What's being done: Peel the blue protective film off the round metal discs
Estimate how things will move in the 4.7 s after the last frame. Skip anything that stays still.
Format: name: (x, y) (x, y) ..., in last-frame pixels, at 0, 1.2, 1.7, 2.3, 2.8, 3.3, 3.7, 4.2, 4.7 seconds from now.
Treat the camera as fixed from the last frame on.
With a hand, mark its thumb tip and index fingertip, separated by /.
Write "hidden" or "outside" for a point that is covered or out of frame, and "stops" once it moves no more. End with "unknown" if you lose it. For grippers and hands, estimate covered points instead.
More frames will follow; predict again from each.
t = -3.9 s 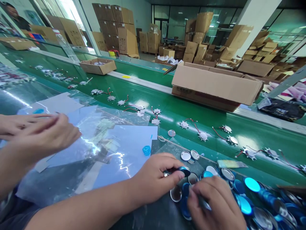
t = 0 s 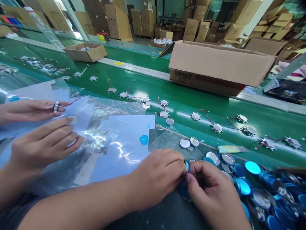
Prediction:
round metal disc with blue film: (186, 167) (182, 162) (172, 140) (180, 152) (179, 154) (180, 153) (181, 154) (189, 168) (189, 167)
left hand: (185, 176)/(181, 178) (180, 175)/(180, 173) (168, 145)/(172, 144) (177, 155)/(175, 159) (176, 154)/(174, 160) (176, 156)/(174, 160) (178, 163)/(175, 162) (187, 186)/(187, 178) (190, 185)/(190, 178)
right hand: (189, 176)/(188, 181) (209, 170)/(212, 180) unknown

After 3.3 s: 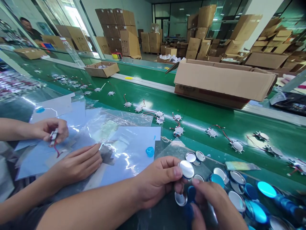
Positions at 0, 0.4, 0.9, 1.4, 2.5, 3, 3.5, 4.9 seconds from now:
round metal disc with blue film: (186, 169) (188, 169) (196, 185) (196, 184) (194, 182) (193, 180) (193, 178) (194, 187)
left hand: (183, 172)/(180, 176) (185, 179)/(182, 178) (195, 206)/(194, 196) (198, 205)/(197, 197) (194, 205)/(189, 193) (84, 161)/(101, 162) (193, 195)/(187, 188) (200, 207)/(193, 202)
right hand: (197, 201)/(191, 185) (198, 204)/(193, 191) (204, 201)/(207, 204) (207, 204)/(211, 212) (200, 207)/(197, 203) (142, 171)/(143, 155) unknown

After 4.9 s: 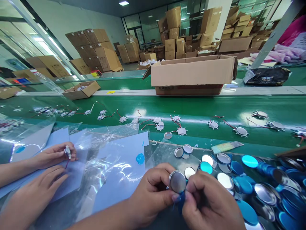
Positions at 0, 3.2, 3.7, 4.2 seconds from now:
round metal disc with blue film: (177, 181) outside hidden (138, 206)
left hand: (181, 200)/(175, 197) (154, 227)/outside unknown

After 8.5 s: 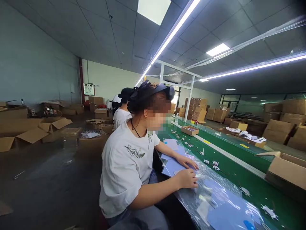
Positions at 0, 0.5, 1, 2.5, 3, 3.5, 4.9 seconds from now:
left hand: (198, 190)/(193, 192) (194, 184)/(192, 184) outside outside outside outside outside

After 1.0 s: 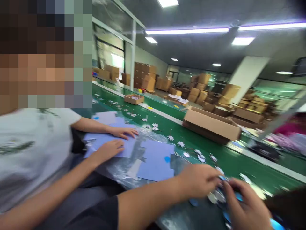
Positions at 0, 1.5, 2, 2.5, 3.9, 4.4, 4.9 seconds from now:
round metal disc with blue film: (223, 178) (203, 167) (203, 168) (204, 170) (193, 159) (196, 165) (196, 161)
left hand: (209, 177)/(208, 173) (199, 168)/(206, 167) (200, 167)/(206, 169) (202, 171)/(205, 174) (195, 161)/(196, 160) unknown

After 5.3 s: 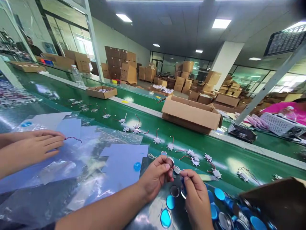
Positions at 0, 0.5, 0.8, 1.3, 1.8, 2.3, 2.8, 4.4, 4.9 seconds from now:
round metal disc with blue film: (170, 162) (176, 172) (177, 173) (177, 173) (177, 172) (177, 171) (176, 172) hidden hidden
left hand: (173, 167)/(170, 167) (178, 177)/(177, 170) (178, 176)/(177, 171) (177, 177)/(177, 171) (178, 178)/(178, 171) (179, 176)/(179, 165) (179, 176)/(173, 168) unknown
right hand: (186, 178)/(182, 175) (183, 182)/(182, 181) (182, 182)/(182, 181) (182, 184)/(183, 181) (182, 183)/(182, 184) (181, 182)/(180, 181) (184, 180)/(183, 180) unknown

